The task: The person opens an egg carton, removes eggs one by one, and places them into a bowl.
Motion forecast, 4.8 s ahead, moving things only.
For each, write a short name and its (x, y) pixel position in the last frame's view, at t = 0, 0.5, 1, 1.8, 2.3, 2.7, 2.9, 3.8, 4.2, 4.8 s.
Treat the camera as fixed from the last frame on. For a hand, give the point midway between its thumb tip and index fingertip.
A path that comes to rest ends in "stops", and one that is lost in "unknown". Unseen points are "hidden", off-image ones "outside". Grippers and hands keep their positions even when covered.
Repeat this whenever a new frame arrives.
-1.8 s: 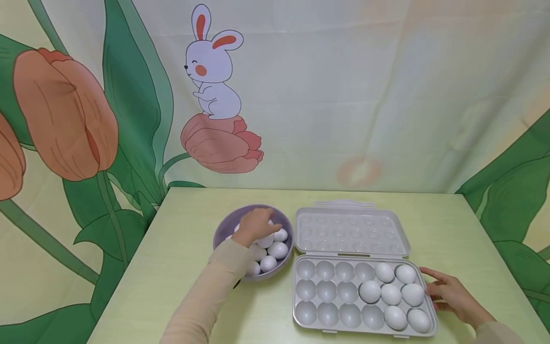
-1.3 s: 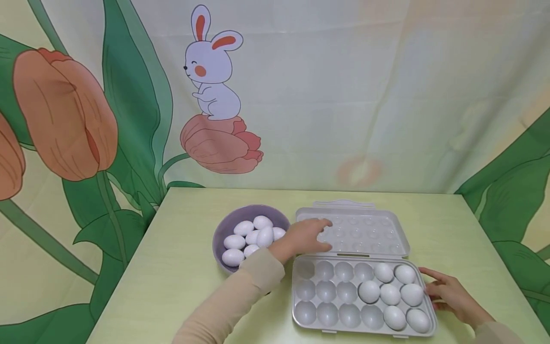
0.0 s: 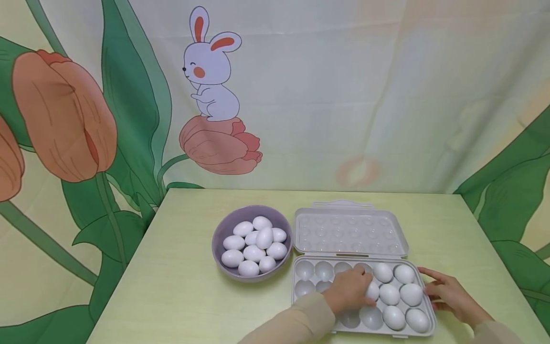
white egg: (370, 290) (371, 284) (348, 243) (264, 209) (251, 217) (252, 223) stops
left hand: (354, 281) (356, 275) (334, 238) (262, 207) (251, 211) (250, 220) (251, 220) (252, 218) (270, 207) (327, 235)

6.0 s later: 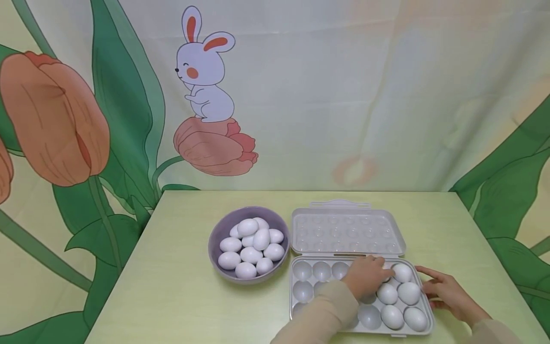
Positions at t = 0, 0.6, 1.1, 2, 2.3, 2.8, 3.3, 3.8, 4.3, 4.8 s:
white egg: (382, 271) (382, 271) (380, 269) (335, 223) (305, 208) (257, 217) (241, 235) (238, 243) stops
left hand: (368, 265) (367, 262) (361, 261) (323, 216) (295, 202) (253, 210) (238, 226) (236, 233) stops

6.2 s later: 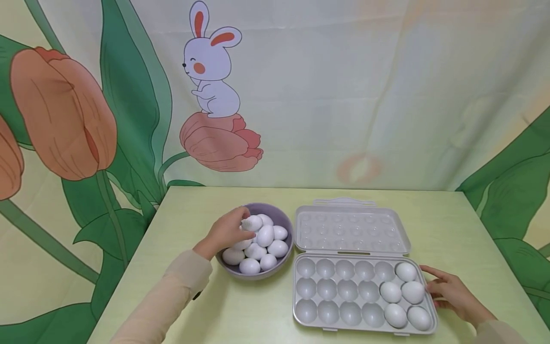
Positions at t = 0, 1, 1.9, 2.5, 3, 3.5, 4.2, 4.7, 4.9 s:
white egg: (390, 291) (390, 291) (392, 293) (394, 289) (386, 270) (343, 240) (270, 235) (261, 245) (260, 247)
left hand: (250, 221) (357, 266) (377, 284) (377, 280) (372, 262) (334, 234) (269, 229) (258, 238) (257, 240)

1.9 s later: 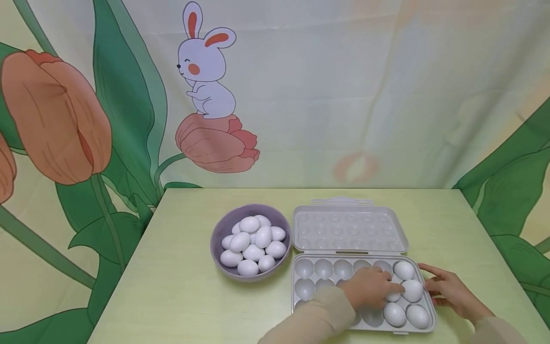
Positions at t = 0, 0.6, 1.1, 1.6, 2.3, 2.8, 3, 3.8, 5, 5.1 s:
white egg: (391, 291) (393, 288) (385, 269) (341, 239) (267, 236) (259, 246) (258, 248) (258, 249) hidden hidden
left hand: (376, 283) (376, 279) (371, 261) (331, 234) (266, 230) (255, 239) (255, 241) (256, 240) (294, 225) (307, 230)

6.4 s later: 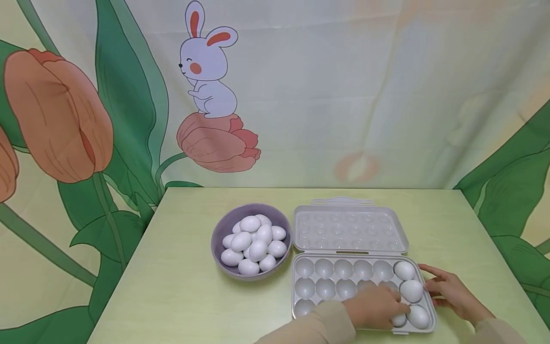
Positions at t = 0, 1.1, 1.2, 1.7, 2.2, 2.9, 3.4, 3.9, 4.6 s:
white egg: (397, 316) (374, 279) (365, 272) (306, 244) (260, 236) (239, 252) stops
left hand: (378, 303) (360, 271) (351, 263) (297, 238) (256, 228) (235, 242) stops

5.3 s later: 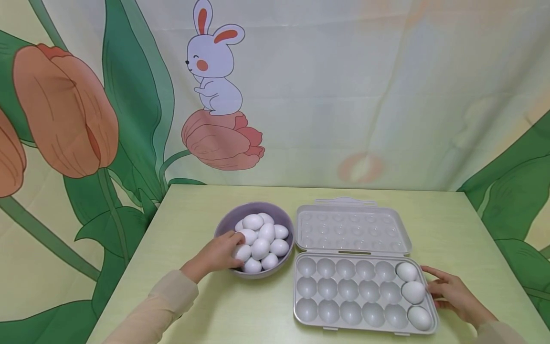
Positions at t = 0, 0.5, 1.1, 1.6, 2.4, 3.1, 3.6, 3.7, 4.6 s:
left hand: (241, 245) (241, 245) (250, 234) (321, 242) (397, 297) (405, 306) (406, 310) (406, 310) (404, 298)

